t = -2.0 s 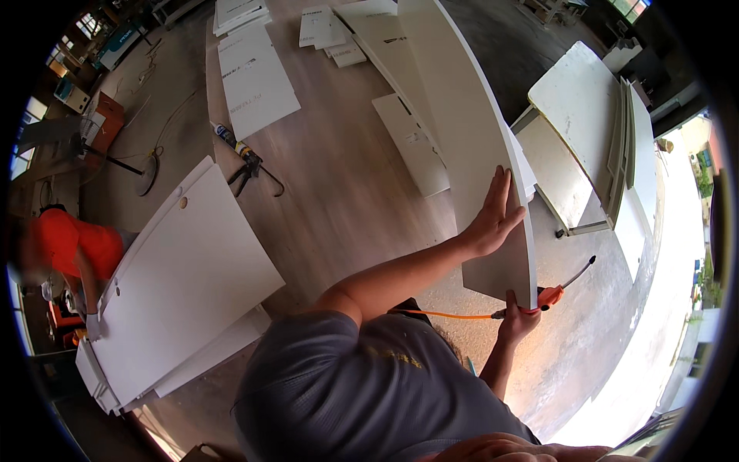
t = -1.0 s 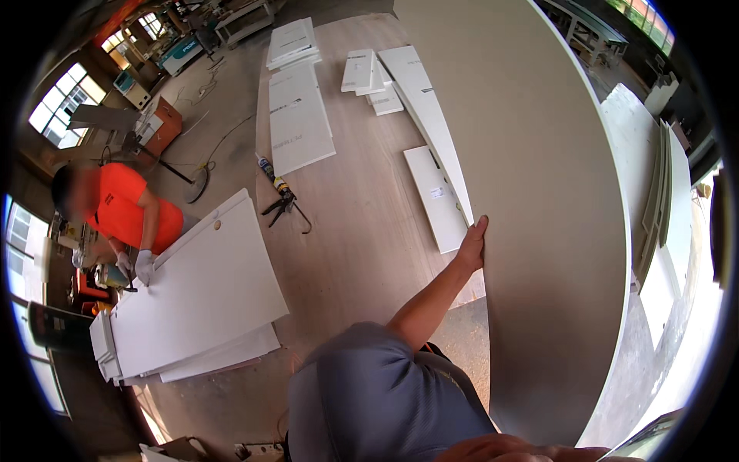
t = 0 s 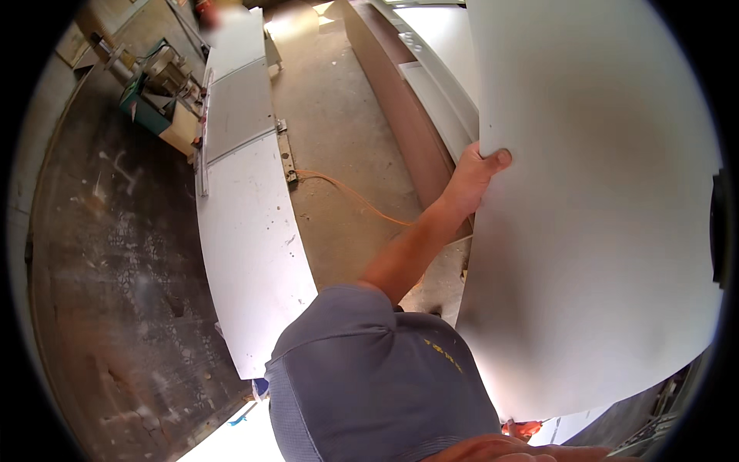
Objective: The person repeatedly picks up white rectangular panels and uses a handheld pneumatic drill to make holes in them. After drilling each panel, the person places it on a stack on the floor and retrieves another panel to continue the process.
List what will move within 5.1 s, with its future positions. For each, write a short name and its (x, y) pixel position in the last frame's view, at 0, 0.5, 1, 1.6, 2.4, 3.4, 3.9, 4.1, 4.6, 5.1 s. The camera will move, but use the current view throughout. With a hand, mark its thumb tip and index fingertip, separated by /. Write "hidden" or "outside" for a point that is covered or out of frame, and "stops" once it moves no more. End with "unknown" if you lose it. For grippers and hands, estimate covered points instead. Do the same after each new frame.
long white panel: (589, 185) (418, 45) outside (255, 57) (251, 56) (251, 79) (245, 81) stops
orange air gun with hose: (525, 430) (536, 208) outside (311, 50) (292, 38) (285, 42) (274, 44) stops
left hand: (511, 149)/(512, 154) outside outside/(131, 14) (223, 61)/(208, 69) (232, 65)/(225, 76) (277, 115)/(287, 115) (271, 112)/(284, 108) (271, 112)/(283, 107) (276, 128)/(289, 128) (274, 127)/(289, 126)
right hand: (522, 412)/(536, 407) (516, 210)/(520, 205) outside (305, 43)/(302, 52) (284, 38)/(289, 43) (279, 46)/(281, 50) (268, 49)/(272, 49) stops

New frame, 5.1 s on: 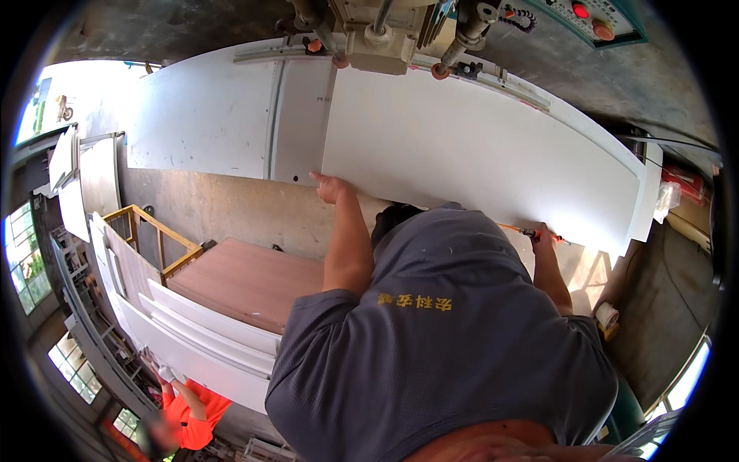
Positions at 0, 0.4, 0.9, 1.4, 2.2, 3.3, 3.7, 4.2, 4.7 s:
long white panel: (487, 150) (488, 148) (493, 153) (493, 155) (506, 162) (485, 161) (424, 161) (408, 167) (394, 139)
orange air gun with hose: (551, 237) (552, 235) (594, 204) (506, 204) (519, 201) (371, 159) (526, 248) (511, 249) (503, 218)
left hand: (311, 170)/(329, 183) (311, 169)/(326, 180) (433, 198)/(446, 170) (434, 198)/(446, 169) (426, 197)/(434, 168) (350, 186)/(354, 189) (256, 191)/(260, 188) (310, 197)/(321, 205) (288, 163)/(297, 171)
right hand: (545, 222)/(542, 227) (545, 222)/(543, 226) (578, 215)/(578, 212) (506, 217)/(504, 215) (522, 211)/(515, 219) (368, 180)/(372, 171) (523, 255)/(520, 254) (508, 250)/(502, 247) (498, 221)/(492, 219)

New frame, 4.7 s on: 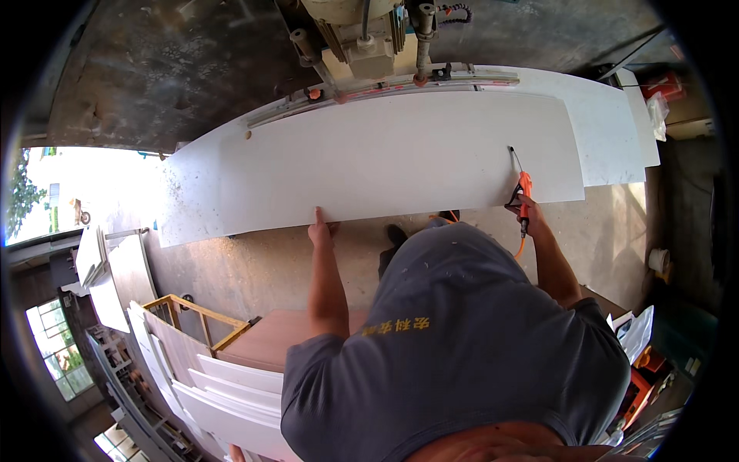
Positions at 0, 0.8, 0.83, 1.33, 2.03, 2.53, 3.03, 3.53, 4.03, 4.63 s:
long white panel: (404, 156) (390, 150) (390, 148) (382, 152) (381, 152) (390, 151) (384, 152) (375, 156) (382, 152) (382, 152)
orange air gun with hose: (524, 191) (525, 177) (525, 176) (525, 175) (465, 168) (461, 159) (461, 181) (482, 189) (556, 197) (408, 115)
left hand: (318, 208)/(328, 215) (318, 202)/(329, 210) (318, 202)/(329, 209) (361, 201)/(375, 219) (387, 193)/(402, 205) (382, 195)/(397, 207) (384, 194)/(398, 205) (387, 198)/(401, 206) (326, 242)/(330, 246) (312, 249)/(302, 245)
right hand: (521, 195)/(516, 197) (518, 180)/(513, 184) (518, 179)/(513, 184) (516, 180)/(517, 183) (479, 178)/(470, 177) (471, 168)/(467, 164) (470, 196)/(468, 189) (495, 205)/(489, 199) (573, 199)/(562, 203) (416, 123)/(414, 122)

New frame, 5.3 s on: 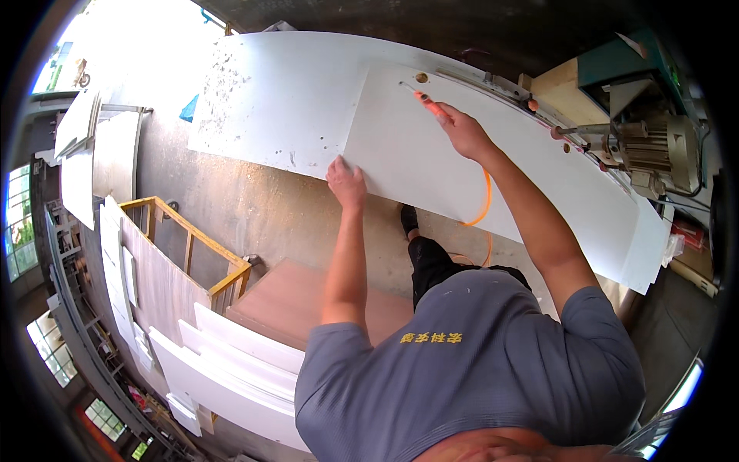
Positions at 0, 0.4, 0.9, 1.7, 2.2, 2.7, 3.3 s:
long white panel: (525, 179) (510, 167) (529, 213) (525, 217) (477, 183) (471, 151) (472, 146)
orange air gun with hose: (431, 105) (337, 113) (518, 172) (598, 306) (572, 270) (563, 238) (550, 233)
left hand: (355, 169)/(336, 157) (357, 161)/(342, 168) (349, 247)/(347, 246) (380, 216)/(382, 212) (342, 203)/(346, 200) (357, 172)/(358, 177) (349, 164)/(354, 169)
right hand: (436, 114)/(438, 120) (351, 126)/(351, 126) (533, 177)/(524, 168) (584, 305)/(584, 300) (557, 274)/(552, 267) (547, 246)/(542, 243) (532, 242)/(530, 244)

